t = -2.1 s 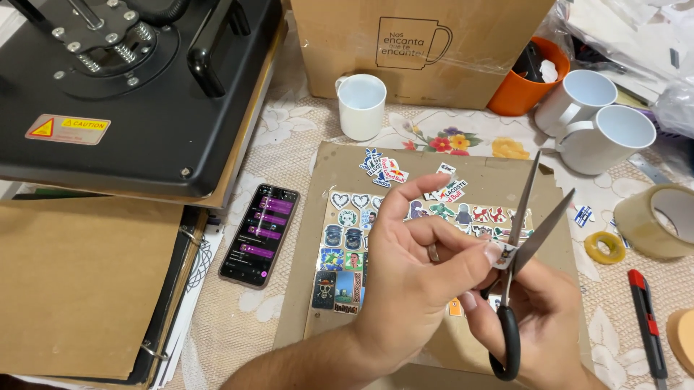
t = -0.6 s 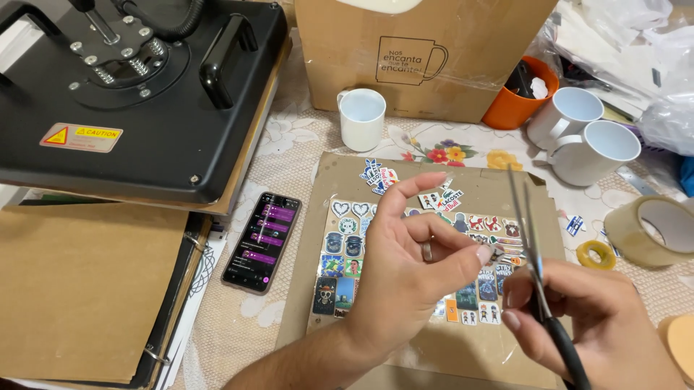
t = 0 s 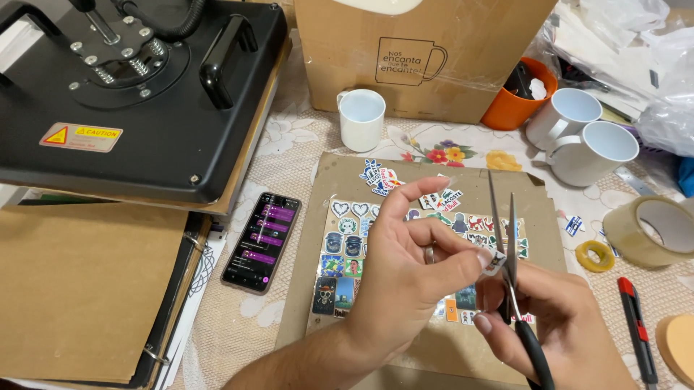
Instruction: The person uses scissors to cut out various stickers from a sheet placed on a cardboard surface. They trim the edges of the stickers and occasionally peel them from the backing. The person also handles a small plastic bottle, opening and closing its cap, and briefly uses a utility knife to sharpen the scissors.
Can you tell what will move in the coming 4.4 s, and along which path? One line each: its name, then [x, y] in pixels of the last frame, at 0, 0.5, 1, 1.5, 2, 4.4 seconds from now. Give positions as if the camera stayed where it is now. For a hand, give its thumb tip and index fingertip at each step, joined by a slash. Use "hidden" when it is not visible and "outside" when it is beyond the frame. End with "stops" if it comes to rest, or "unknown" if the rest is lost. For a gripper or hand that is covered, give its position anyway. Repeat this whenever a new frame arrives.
black-handled scissors: [512, 287] [510, 287] [549, 284] [575, 304] hidden [503, 254]
small white sticker with two cartoon figures: [493, 260] [493, 259] [491, 252] [553, 304] [570, 323] hidden
left hand: [485, 254]/[448, 187] [485, 252]/[450, 189] [485, 250]/[448, 184] [526, 304]/[525, 260] [536, 333]/[545, 299] [420, 184]/[415, 129]
right hand: [476, 313]/[493, 322] [478, 311]/[489, 316] [511, 320]/[521, 304] [581, 332]/[581, 311] [548, 310]/[546, 289] [518, 227]/[511, 244]

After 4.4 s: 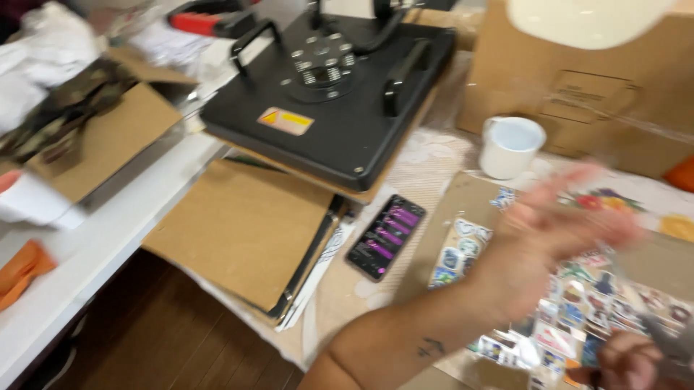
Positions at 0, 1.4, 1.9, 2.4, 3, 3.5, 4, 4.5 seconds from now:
black-handled scissors: [664, 341] hidden hidden hidden outside outside outside outside
small white sticker with two cartoon figures: hidden hidden hidden [562, 388] outside outside outside outside
left hand: [610, 228]/[604, 171] [580, 354]/[577, 352] unknown

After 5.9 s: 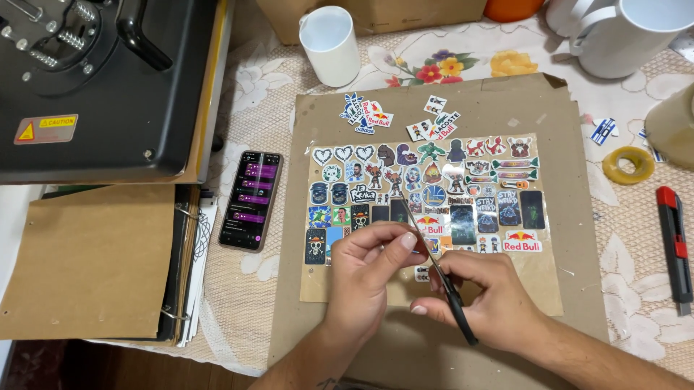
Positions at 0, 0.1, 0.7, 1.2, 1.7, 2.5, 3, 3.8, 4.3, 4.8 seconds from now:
black-handled scissors: [439, 271] [440, 271] [421, 265] [426, 258] [480, 348] outside outside [423, 241] [490, 197] [532, 199]
small white sticker with two cartoon figures: [422, 273] [422, 273] [422, 273] [422, 285] [421, 348] [436, 377] [412, 368] [317, 277] [315, 279] [386, 277]
left hand: [412, 239]/[415, 234] [411, 240]/[414, 236] [369, 299]/[373, 277] [404, 330]/[401, 277] [415, 339]/[412, 331] [413, 366]/[428, 370] [404, 377]/[400, 372] [317, 275]/[314, 274] [315, 276]/[311, 279] [384, 275]/[378, 277]
right hand: [412, 309]/[443, 297] [414, 308]/[442, 296] [441, 282]/[437, 275] [437, 278]/[441, 280] [430, 346]/[465, 344] [443, 377]/outside [428, 374]/[441, 385] [402, 273]/[412, 264] [450, 219]/[468, 218] [498, 217]/[506, 211]

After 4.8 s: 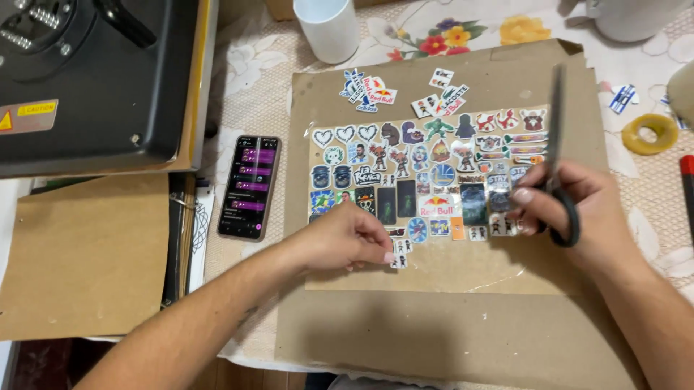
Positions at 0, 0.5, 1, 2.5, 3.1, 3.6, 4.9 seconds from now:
black-handled scissors: [552, 173] [505, 184] [501, 188] [508, 188] [514, 192] [425, 161] [468, 232]
small white sticker with two cartoon figures: [398, 261] [437, 247] [442, 248] [426, 260] stops
glossy brown sheet covered in stickers: [434, 197] [434, 197] [434, 197] [434, 197] [423, 218] [410, 204] [426, 215]
left hand: [394, 259]/[388, 261] [428, 247]/[421, 247] [431, 247]/[422, 247] [413, 317]/[396, 245] [436, 368]/[432, 287] [436, 320]/[413, 242] [414, 222]/[413, 214]
right hand: [515, 194]/[523, 187] [477, 210]/[486, 210] [474, 213]/[483, 213] [481, 207]/[488, 211] [485, 201]/[496, 213] [436, 198]/[446, 168] [517, 242]/[489, 224]

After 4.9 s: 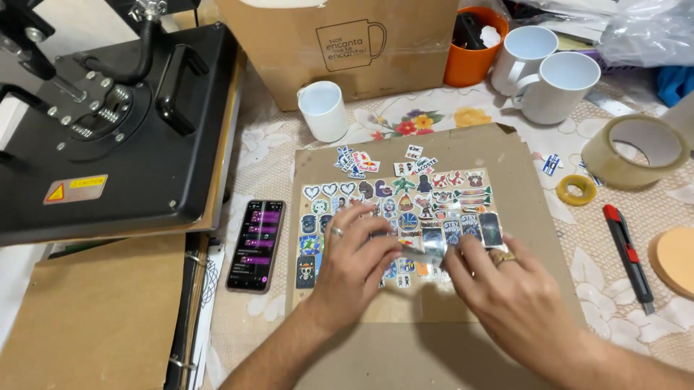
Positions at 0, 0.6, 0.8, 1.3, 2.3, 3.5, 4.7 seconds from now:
black-handled scissors: [442, 260] [539, 202] [515, 187] [497, 222] [494, 211] [491, 215] [503, 201]
left hand: [398, 251]/[397, 245] [406, 369]/[405, 316] [399, 374]/[401, 322] [337, 185]/[344, 160] [358, 174]/[362, 133] [338, 173]/[321, 121] [346, 171]/[326, 132]
right hand: [480, 265]/[457, 252] [526, 226]/[541, 210] [501, 206]/[512, 198] [483, 223]/[496, 210] [478, 227]/[486, 210] [477, 230]/[483, 214] [490, 221]/[510, 200]

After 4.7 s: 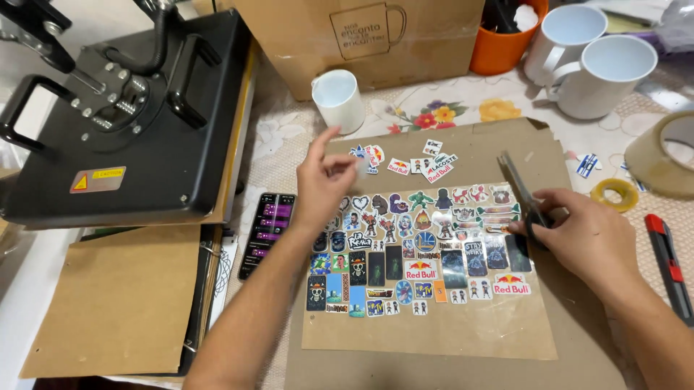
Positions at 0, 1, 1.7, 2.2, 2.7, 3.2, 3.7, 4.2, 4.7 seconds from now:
Lacoste crocodile sticker: [359, 166] [433, 357] [425, 354] [420, 342] [446, 337] [372, 313] [330, 321] stops
left hand: [358, 168]/[339, 127] [417, 359]/[420, 337] [405, 329]/[427, 340] [403, 322]/[419, 330] [418, 324]/[426, 315] [362, 305]/[361, 305] [300, 374]/[301, 365] outside/[324, 337] outside/[325, 333]
right hand: [512, 226]/[536, 204] [459, 345]/[441, 331] [446, 339]/[434, 329] [449, 336]/[431, 325] [464, 329]/[448, 314] [384, 310]/[388, 304] [339, 320]/[342, 324] stops

